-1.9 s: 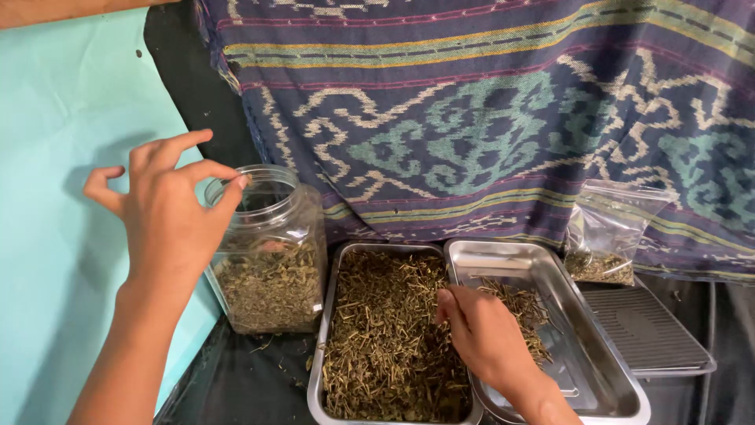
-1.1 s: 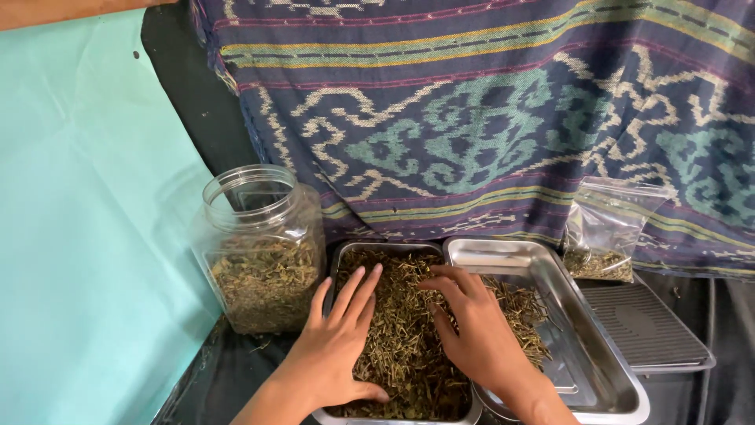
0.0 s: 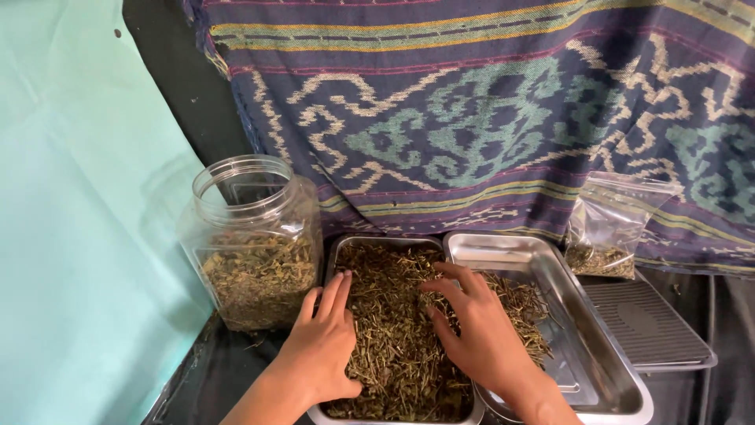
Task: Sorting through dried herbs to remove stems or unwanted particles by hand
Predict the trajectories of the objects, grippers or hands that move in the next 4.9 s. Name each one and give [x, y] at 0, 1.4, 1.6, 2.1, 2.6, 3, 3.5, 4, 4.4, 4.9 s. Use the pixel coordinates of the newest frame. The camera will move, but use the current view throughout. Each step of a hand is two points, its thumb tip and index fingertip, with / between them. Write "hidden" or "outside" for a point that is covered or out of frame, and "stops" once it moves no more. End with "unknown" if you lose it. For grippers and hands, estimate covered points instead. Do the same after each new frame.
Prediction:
pile of dried herbs with stems: [394, 333] [406, 345] stops
thin dried herb stem: hidden [404, 338] [410, 330] [472, 282] hidden hidden hidden hidden hidden hidden
thin dried herb stem: hidden hidden hidden hidden hidden [417, 320] [411, 329] [465, 288] hidden hidden
left hand: [358, 392]/[337, 332] [394, 323]/[393, 310] [397, 332]/[396, 322] [405, 352]/[395, 334] [404, 343]/[391, 338] [402, 334]/[408, 307] [404, 332]/[402, 330] [395, 332]/[402, 323] [393, 327]/[392, 330] [401, 328]/[401, 315]
right hand: [432, 310]/[422, 288] [403, 344]/[416, 338] [408, 335]/[425, 334] [474, 283]/[478, 282] [430, 326]/[431, 326] [424, 320]/[422, 323] [412, 332]/[413, 328] [464, 293]/[479, 302] [437, 312]/[419, 298] [430, 312]/[426, 315]

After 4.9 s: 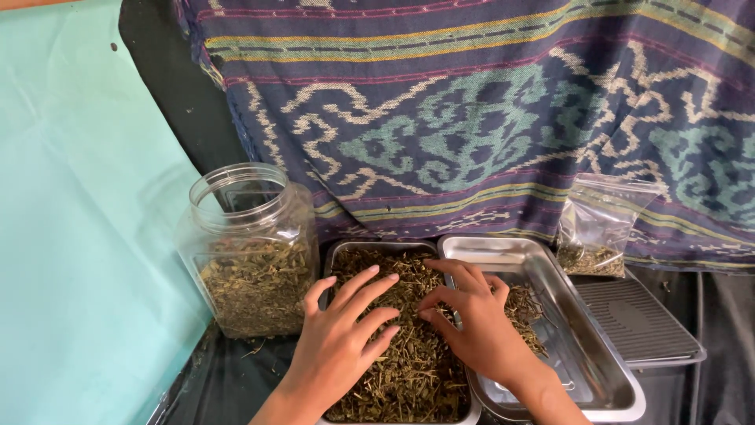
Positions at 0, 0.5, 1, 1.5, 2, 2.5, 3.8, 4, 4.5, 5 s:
small dried herb sprig: [418, 313] [404, 323] [407, 324] [415, 340] [413, 330] [421, 306] hidden hidden hidden hidden
left hand: [397, 329]/[397, 317] [402, 331]/[396, 329] [403, 329]/[402, 326] [413, 341]/[415, 337] [408, 332]/[411, 328] [409, 329]/[416, 305] [386, 318]/[387, 308] [387, 318]/[389, 307] [392, 327]/[392, 323] [389, 329]/[391, 326]
right hand: [425, 313]/[422, 316] [407, 325]/[406, 325] [410, 325]/[409, 326] [407, 345]/[390, 311] [416, 333]/[402, 328] [429, 306]/[421, 310] [409, 324]/[406, 322] [414, 319]/[406, 317] [410, 321]/[403, 322] [414, 322]/[408, 324]

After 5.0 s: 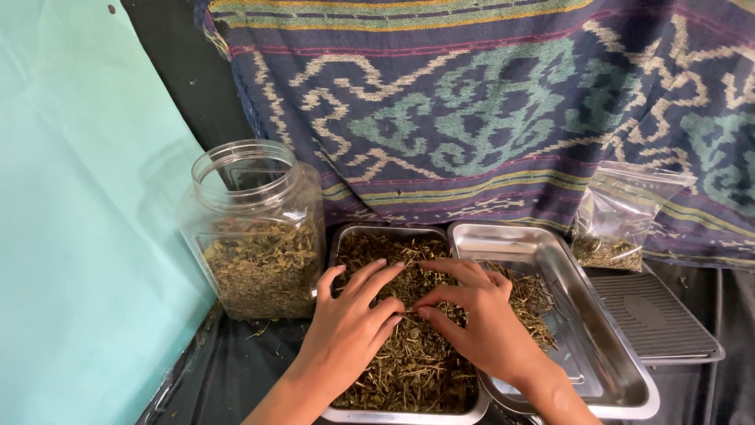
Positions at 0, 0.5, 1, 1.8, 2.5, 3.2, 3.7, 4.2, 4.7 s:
thin dried herb stem: [408, 312] [413, 302] [414, 311] [493, 269] hidden hidden hidden hidden hidden
dried herb leaf: hidden hidden hidden hidden hidden hidden hidden [369, 319] [397, 290]
left hand: [397, 318]/[398, 315] [399, 307]/[396, 299] [399, 310]/[402, 300] [389, 304]/[392, 294] [386, 304]/[386, 296] [400, 263]/[405, 255] [367, 278]/[379, 264] [367, 279]/[377, 263] [396, 299]/[395, 285]
right hand: [423, 312]/[416, 314] [426, 307]/[423, 306] [421, 314]/[423, 314] [491, 273]/[502, 276] [406, 304]/[403, 298] [491, 266]/[485, 270] [385, 334]/[377, 298] [376, 323]/[376, 320] [399, 292]/[392, 293]

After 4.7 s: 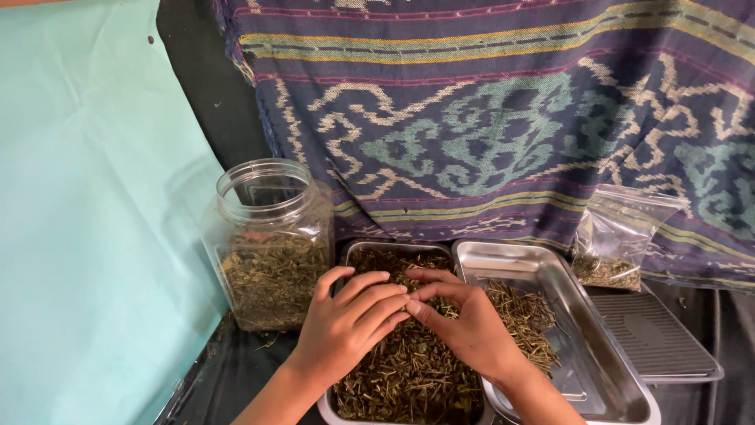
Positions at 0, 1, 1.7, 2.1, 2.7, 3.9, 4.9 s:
yellow-green dried leaf: hidden hidden [390, 295] [300, 170] hidden hidden hidden
left hand: [405, 312]/[405, 298] [330, 216]/[332, 203] [387, 300]/[384, 292] [289, 175]/[290, 171] [417, 393]/[378, 310] [393, 314]/[394, 308] [396, 316]/[398, 312]
right hand: [409, 305]/[402, 306] [413, 333]/[421, 291] [411, 325]/[414, 289] [409, 327]/[415, 294] [423, 386]/[428, 303] [407, 330]/[410, 321] [427, 324]/[430, 320]

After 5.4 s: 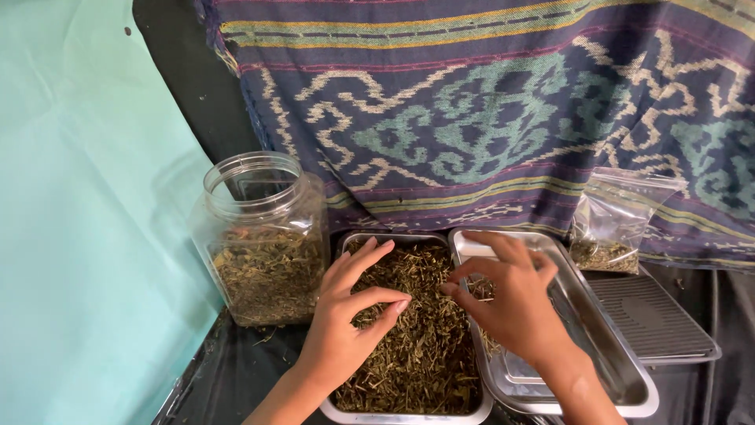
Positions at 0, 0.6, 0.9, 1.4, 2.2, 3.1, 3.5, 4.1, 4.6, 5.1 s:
thin dried herb stem: [444, 287] [479, 280] hidden hidden hidden hidden hidden hidden hidden hidden
dried leafy herb piece: hidden hidden hidden hidden [418, 345] [416, 309] [418, 311] [349, 247] hidden hidden
left hand: [403, 305]/[410, 301] [399, 313]/[395, 306] [391, 307]/[376, 312] [393, 310]/[376, 315] [390, 302]/[389, 299] [419, 323]/[413, 308] [416, 320]/[417, 306] [352, 245]/[339, 236] [268, 166]/[264, 174] [388, 298]/[395, 291]
right hand: [446, 292]/[452, 287] [478, 282]/[491, 285] [448, 299]/[464, 301] [426, 355]/[419, 341] [419, 360]/[420, 341] [414, 314]/[411, 320] [414, 321]/[405, 317] [443, 276]/[440, 277] [436, 328]/[434, 314] [433, 341]/[435, 338]

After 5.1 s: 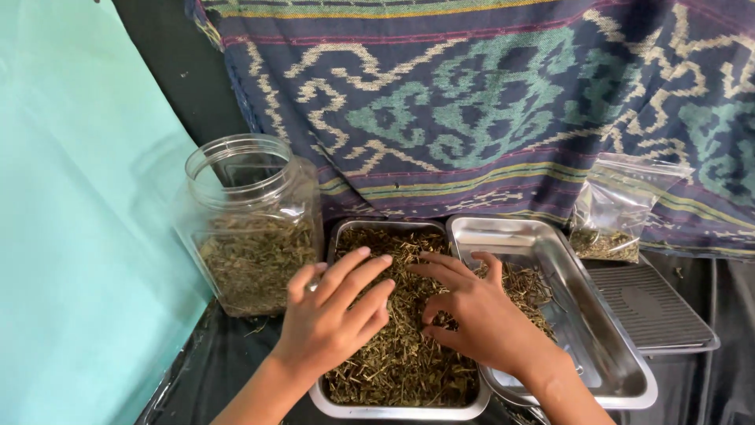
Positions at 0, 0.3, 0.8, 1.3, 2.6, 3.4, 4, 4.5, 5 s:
dried leafy herb piece: [426, 326] [421, 310] [416, 297] [414, 302] [375, 270] hidden hidden hidden hidden
left hand: [383, 291]/[390, 284] [415, 320]/[414, 298] [418, 315]/[409, 298] [412, 312]/[406, 311] [381, 263]/[365, 260] [311, 187]/[313, 199] [382, 296]/[378, 286] [400, 352]/[361, 291] [390, 333]/[382, 297]
right hand: [429, 335]/[432, 332] [418, 316]/[421, 317] [416, 298]/[414, 311] [416, 302]/[415, 321] [427, 286]/[414, 282] [411, 321]/[410, 306] [407, 320]/[409, 308] [429, 353]/[436, 277] [437, 322]/[420, 299]

